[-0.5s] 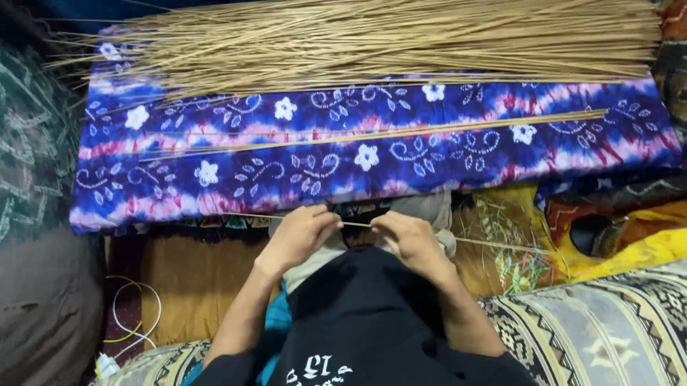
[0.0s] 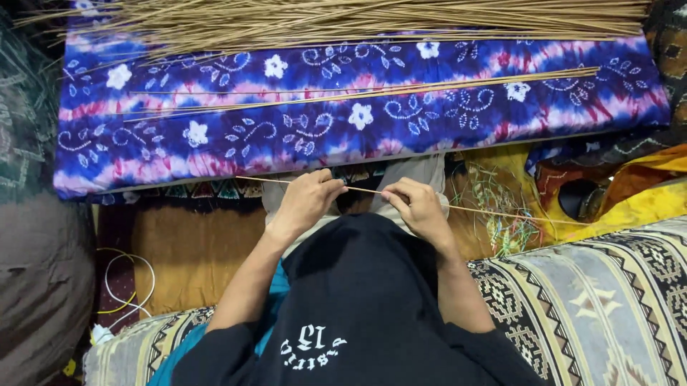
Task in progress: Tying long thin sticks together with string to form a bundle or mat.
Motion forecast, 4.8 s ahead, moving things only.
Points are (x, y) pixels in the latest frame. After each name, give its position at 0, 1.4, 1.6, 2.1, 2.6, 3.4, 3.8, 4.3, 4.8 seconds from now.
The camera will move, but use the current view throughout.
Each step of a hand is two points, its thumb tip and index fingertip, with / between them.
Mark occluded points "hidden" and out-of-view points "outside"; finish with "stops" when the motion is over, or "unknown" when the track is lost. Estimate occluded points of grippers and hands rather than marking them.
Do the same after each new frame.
long thin tan stick: (410, 199) (470, 224) (468, 228) (467, 228) (473, 234) (450, 212) (429, 202) (412, 192) (395, 180)
left hand: (343, 186)/(340, 190) (344, 187)/(337, 193) (345, 185)/(340, 190) (343, 187)/(333, 192) (357, 198)/(349, 201) (352, 192)/(343, 195) (353, 192)/(345, 190) (351, 186)/(339, 184) (331, 172)/(324, 174)
right hand: (386, 196)/(382, 195) (385, 196)/(380, 196) (384, 196)/(378, 195) (380, 195)/(373, 194) (370, 203)/(364, 201) (387, 201)/(381, 200) (392, 196)/(388, 196) (397, 190)/(395, 191) (405, 185)/(401, 184)

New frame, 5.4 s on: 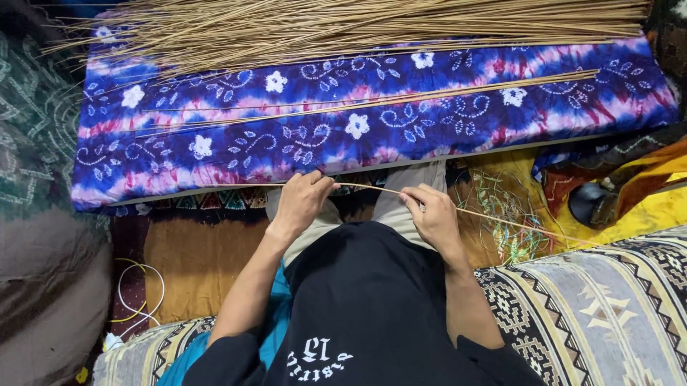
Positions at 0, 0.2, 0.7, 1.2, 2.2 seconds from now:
long thin tan stick: (386, 190) (384, 189) (384, 198) (375, 194) (347, 193)
left hand: (337, 184)/(331, 187) (334, 182)/(328, 182) (346, 194)/(338, 199) (333, 192)/(326, 200) (347, 194)/(340, 196)

